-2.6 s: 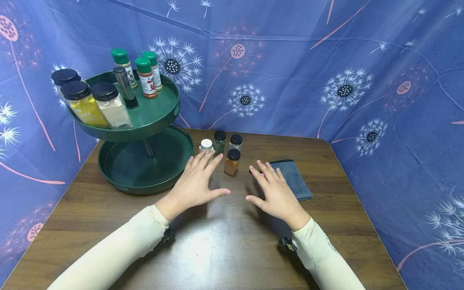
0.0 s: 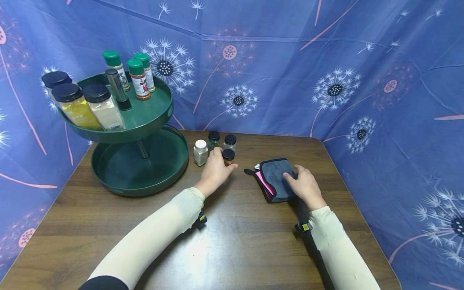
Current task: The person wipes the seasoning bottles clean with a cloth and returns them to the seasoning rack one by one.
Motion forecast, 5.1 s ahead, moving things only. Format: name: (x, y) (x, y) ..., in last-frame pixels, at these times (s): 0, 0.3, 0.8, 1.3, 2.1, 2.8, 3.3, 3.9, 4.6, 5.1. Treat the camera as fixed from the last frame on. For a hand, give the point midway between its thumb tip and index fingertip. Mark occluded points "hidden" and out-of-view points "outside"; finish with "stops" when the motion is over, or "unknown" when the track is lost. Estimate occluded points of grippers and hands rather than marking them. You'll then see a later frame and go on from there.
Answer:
small black-lidded jar of orange-brown spice: (228, 159) (228, 159) (228, 158) (228, 160) (224, 179) (221, 193) (223, 198) (223, 201) hidden hidden
gray and pink cleaning cloth: (276, 180) (277, 179) (277, 181) (279, 182) (272, 177) (249, 173) (238, 177) (223, 177) (218, 188) (223, 198)
left hand: (233, 158) (233, 159) (232, 160) (232, 161) (231, 179) (228, 195) (231, 200) stops
right hand: (296, 170) (298, 172) (298, 179) (292, 177) (286, 169) (262, 166) (245, 171) (228, 183) (220, 194) (233, 205)

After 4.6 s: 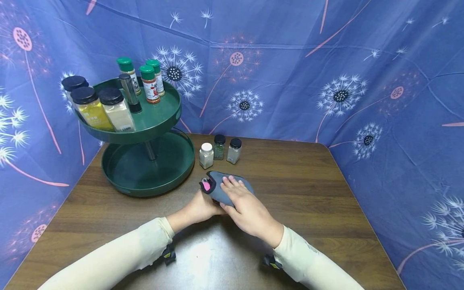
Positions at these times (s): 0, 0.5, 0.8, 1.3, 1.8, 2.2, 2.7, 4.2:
gray and pink cleaning cloth: (223, 187) (227, 195) (227, 187) (224, 191) (227, 189) (221, 188) (227, 197) (245, 191)
right hand: (225, 195) (238, 206) (234, 192) (226, 201) (236, 195) (227, 198) (235, 210) (253, 188)

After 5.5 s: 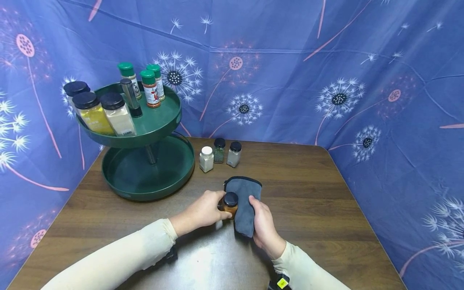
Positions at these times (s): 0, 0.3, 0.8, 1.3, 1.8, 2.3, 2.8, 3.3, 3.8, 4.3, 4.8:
gray and pink cleaning cloth: (245, 202) (245, 199) (249, 193) (253, 191) (253, 191) (252, 190) (247, 190) (244, 193) (242, 201) (245, 195) (242, 201)
right hand: (250, 200) (251, 195) (261, 188) (266, 187) (267, 186) (265, 185) (259, 187) (253, 192) (246, 201) (254, 193) (247, 200)

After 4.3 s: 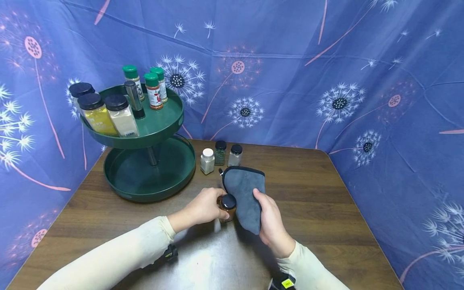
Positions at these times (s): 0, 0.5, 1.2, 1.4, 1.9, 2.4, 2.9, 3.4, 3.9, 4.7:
gray and pink cleaning cloth: (245, 197) (243, 203) (243, 202) (242, 202) (248, 193) (253, 193) (254, 192) (251, 191) (244, 191) (245, 191)
right hand: (254, 195) (248, 202) (250, 200) (248, 200) (261, 189) (267, 188) (268, 188) (264, 187) (256, 190) (257, 189)

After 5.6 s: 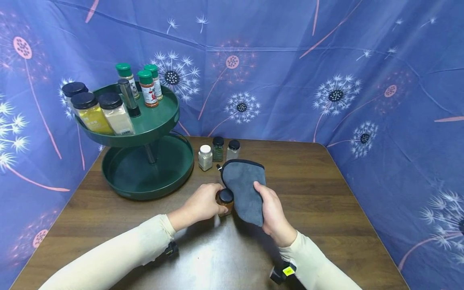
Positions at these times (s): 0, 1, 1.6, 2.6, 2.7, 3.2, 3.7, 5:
right hand: (256, 187) (260, 184) (266, 182) (266, 182) (265, 183) (256, 186) (246, 197) (250, 194)

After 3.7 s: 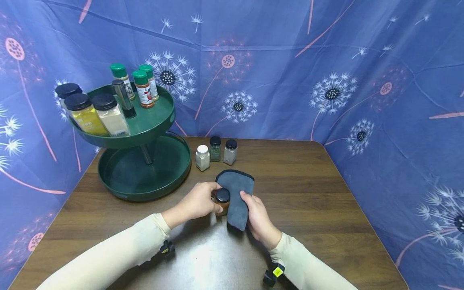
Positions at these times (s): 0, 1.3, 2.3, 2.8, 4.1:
small black-lidded jar of orange-brown spice: (221, 201) (221, 201) (222, 201) (221, 199) (223, 179)
gray and pink cleaning cloth: (237, 196) (239, 192) (244, 190) (248, 189) (231, 199)
left hand: (226, 203) (226, 205) (227, 205) (228, 205) (228, 184)
right hand: (243, 196) (248, 193) (257, 188) (260, 186) (245, 183)

